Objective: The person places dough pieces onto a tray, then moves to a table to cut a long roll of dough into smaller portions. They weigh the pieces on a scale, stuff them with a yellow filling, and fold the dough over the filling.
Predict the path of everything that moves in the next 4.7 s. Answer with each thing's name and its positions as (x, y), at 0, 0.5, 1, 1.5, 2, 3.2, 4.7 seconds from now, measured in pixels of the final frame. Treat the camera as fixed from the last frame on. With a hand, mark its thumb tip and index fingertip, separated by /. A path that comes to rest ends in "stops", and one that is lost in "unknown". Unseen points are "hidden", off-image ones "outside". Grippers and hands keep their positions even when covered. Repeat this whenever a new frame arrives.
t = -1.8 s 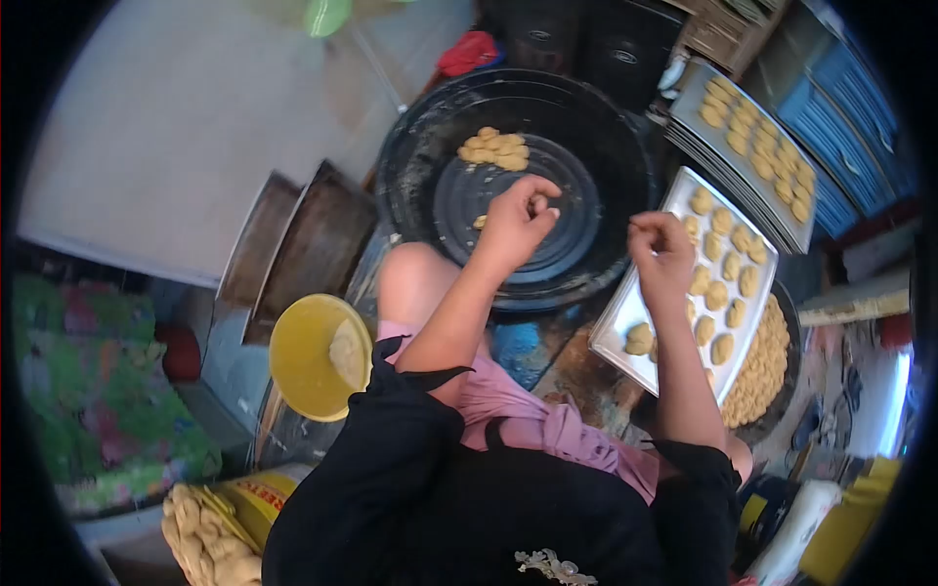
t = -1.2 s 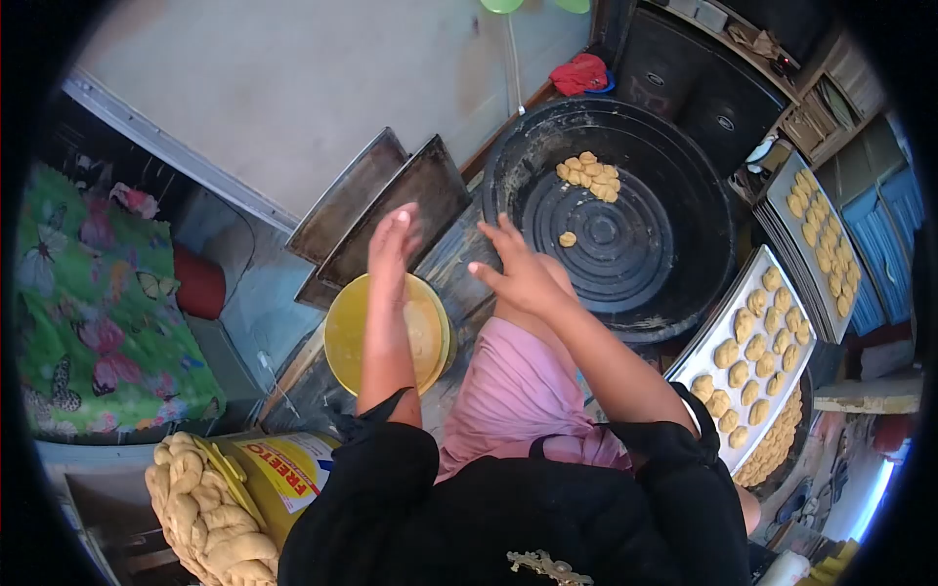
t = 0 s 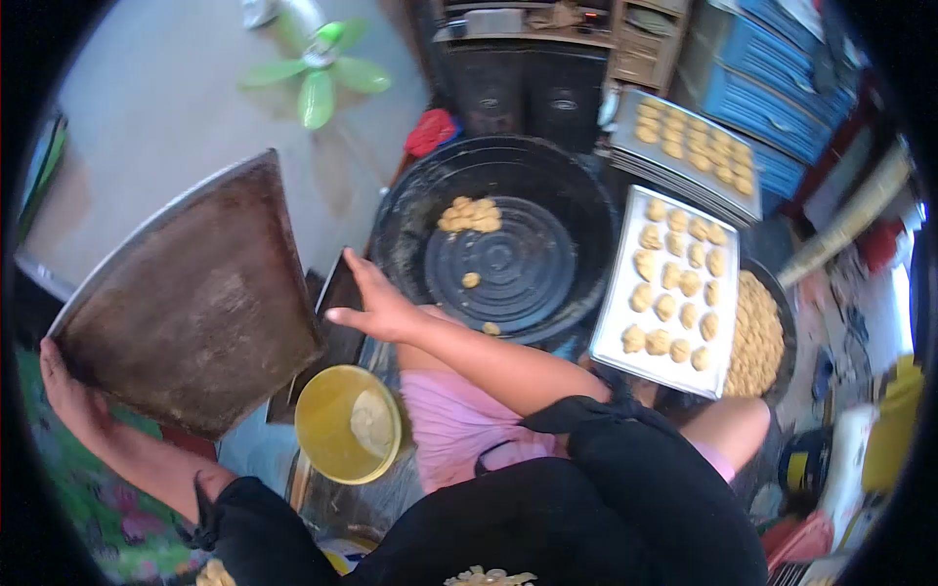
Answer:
metal baking tray: (191, 308) (528, 170) (676, 291) (672, 295) stops
clump of dough pieces: (471, 215) (471, 215) (471, 215) (471, 215) (471, 215) (471, 215) (538, 185)
left hand: (49, 338)/(57, 323) (384, 178)/(407, 170) (629, 239)/(626, 237) (624, 255)/(620, 250) (627, 269)/(614, 253) (475, 273)/(459, 273) (532, 178)/(528, 178)
right hand: (335, 314)/(351, 249) (661, 255)/(641, 255) (740, 327)/(736, 332) (731, 327)/(737, 328) (726, 330)/(739, 325) (525, 211)/(531, 203) (538, 176)/(541, 173)

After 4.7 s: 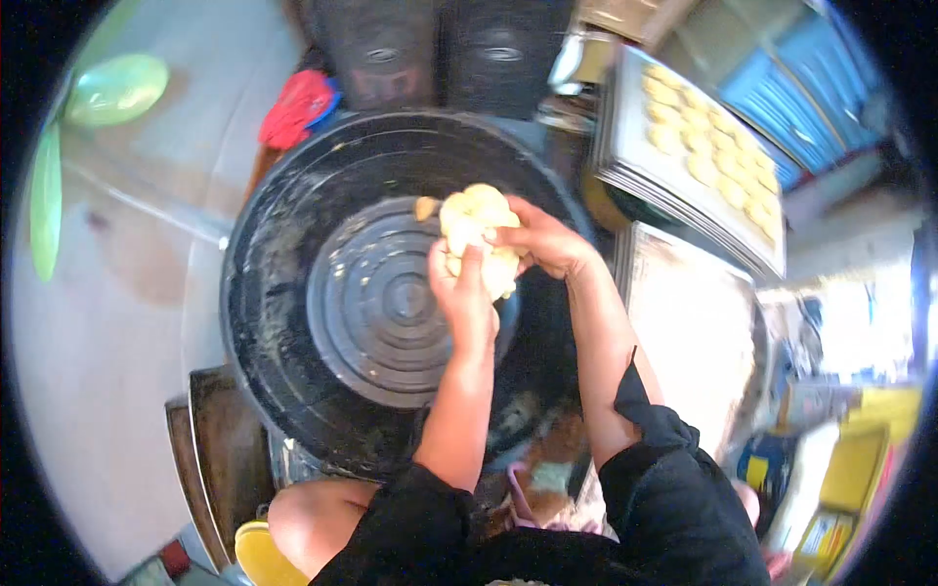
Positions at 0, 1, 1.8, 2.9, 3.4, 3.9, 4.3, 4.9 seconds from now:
clump of dough pieces: (479, 237) (664, 397) (664, 397) (664, 397) (664, 397) (683, 409) (685, 427) (685, 427)
left hand: (473, 240)/(464, 231) (454, 220)/(438, 206) (666, 370)/(671, 340) (696, 299)/(695, 275) (712, 306)/(713, 295) (695, 385)/(689, 371) (667, 332)/(669, 323) (689, 305)/(698, 280)
right hand: (487, 236)/(485, 209) (517, 298)/(498, 268) (724, 312)/(737, 285) (729, 307)/(738, 285) (743, 319)/(744, 303) (707, 393)/(703, 373) (705, 356)/(700, 344) (730, 306)/(740, 279)

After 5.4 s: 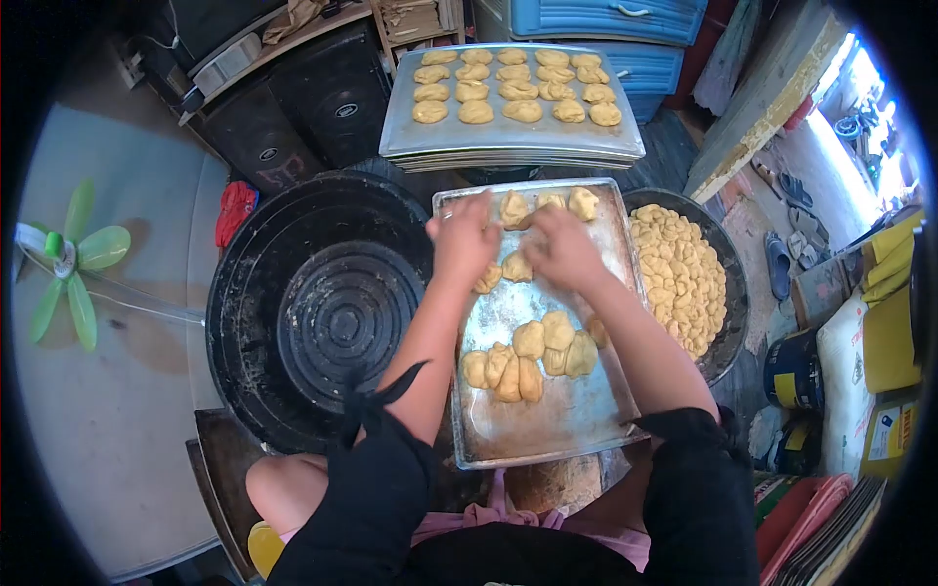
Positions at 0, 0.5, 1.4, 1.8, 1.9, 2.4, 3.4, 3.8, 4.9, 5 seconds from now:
clump of dough pieces: (528, 356) (528, 356) (528, 356) (528, 356) (528, 356) (528, 356) (528, 356) (501, 403) stops
dough piece: hidden hidden (603, 331) (602, 251) stops
dough piece: hidden hidden hidden hidden hidden (517, 350) (536, 311) stops
dough piece: hidden hidden hidden hidden hidden (562, 348) (570, 305) stops
left hand: (504, 229)/(494, 202) (485, 278)/(480, 251) (554, 275)/(556, 256) (564, 266)/(574, 247) (563, 263)/(571, 243) (521, 350)/(514, 338) (536, 331)/(538, 303) (498, 337)/(491, 309) (485, 414)/(489, 384) (486, 415)/(485, 385)
right hand: (537, 247)/(522, 227) (552, 286)/(534, 260) (597, 303)/(595, 272) (600, 269)/(603, 250) (594, 254)/(592, 237) (559, 345)/(553, 327) (565, 314)/(575, 301) (517, 420)/(513, 379) (511, 424)/(503, 387) (527, 399)/(523, 371)

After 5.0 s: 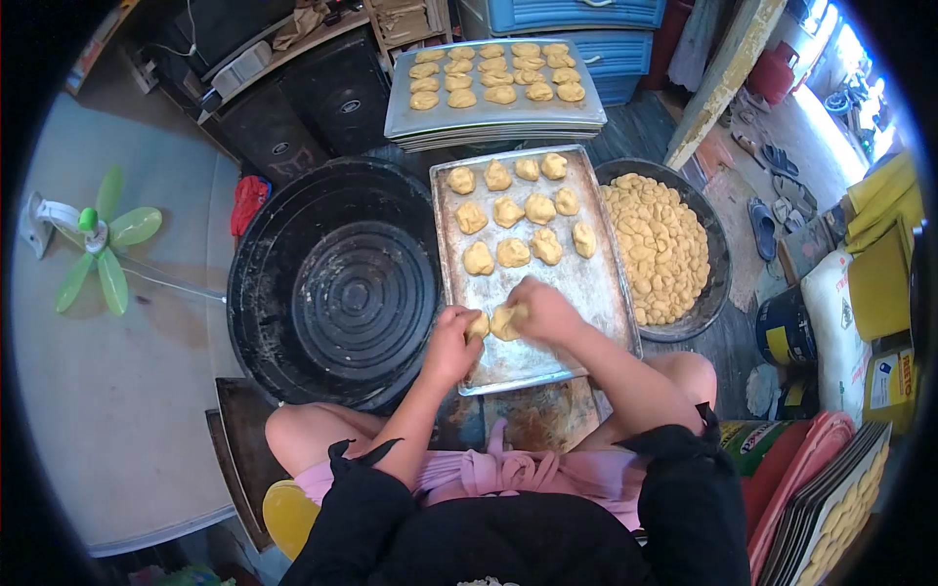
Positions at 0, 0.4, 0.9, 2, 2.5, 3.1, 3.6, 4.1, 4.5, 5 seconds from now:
dough piece: hidden (508, 307) (517, 295) (525, 294) stops
left hand: (480, 341)/(478, 315) (510, 324)/(506, 296) (487, 326)/(482, 300) (523, 273)/(521, 247) (526, 286)/(512, 249) (459, 340)/(444, 310) (541, 278)/(539, 254) (540, 206)/(536, 173) (493, 203)/(476, 179) (438, 279)/(448, 270)
right hand: (514, 324)/(510, 301) (546, 288)/(550, 264) (525, 305)/(517, 279) (543, 274)/(545, 246) (534, 282)/(538, 248) (569, 286)/(572, 263) (572, 250)/(582, 221) (545, 194)/(562, 165) (540, 187)/(554, 159) (515, 260)/(521, 221)

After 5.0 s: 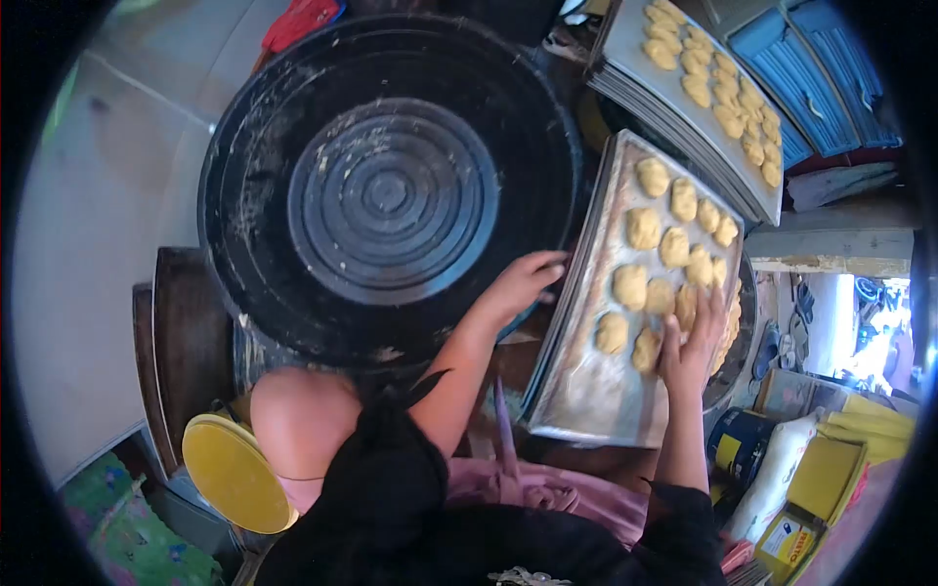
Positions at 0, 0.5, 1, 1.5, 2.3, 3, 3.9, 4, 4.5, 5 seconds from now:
left hand: (561, 270)/(568, 260) (562, 306)/(573, 288) (576, 284)/(576, 275) (581, 280)/(573, 270) (663, 382)/(676, 377) (609, 524)/(628, 475) (650, 562)/(673, 500) (635, 572)/(674, 497) (562, 173)/(559, 169) (587, 96)/(573, 74)
right hand: (671, 319)/(703, 287) (595, 330)/(631, 294) (596, 330)/(634, 294) (597, 327)/(634, 293) (643, 475)/(678, 423) (687, 581)/(673, 523) (557, 571)/(593, 579) (591, 484)/(609, 450) (676, 405)/(698, 380) (717, 368)/(731, 350)

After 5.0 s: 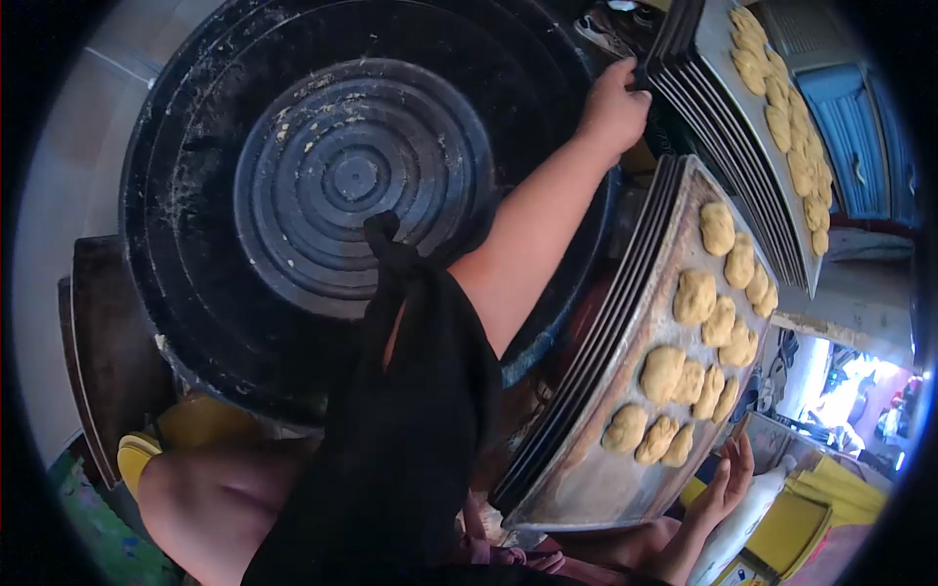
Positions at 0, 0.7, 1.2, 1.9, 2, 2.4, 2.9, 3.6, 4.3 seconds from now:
left hand: (647, 97)/(630, 64) (653, 87)/(642, 58) (660, 83)/(651, 61) (667, 69)/(661, 54) (668, 70)/(667, 59) (694, 73)/(671, 43) (765, 476)/(742, 479) unknown
right hand: (725, 461)/(742, 439) (737, 457)/(751, 436) (736, 462)/(749, 441) (736, 457)/(748, 438) (736, 457)/(748, 438) (734, 451)/(746, 433) (758, 577)/(798, 543) unknown

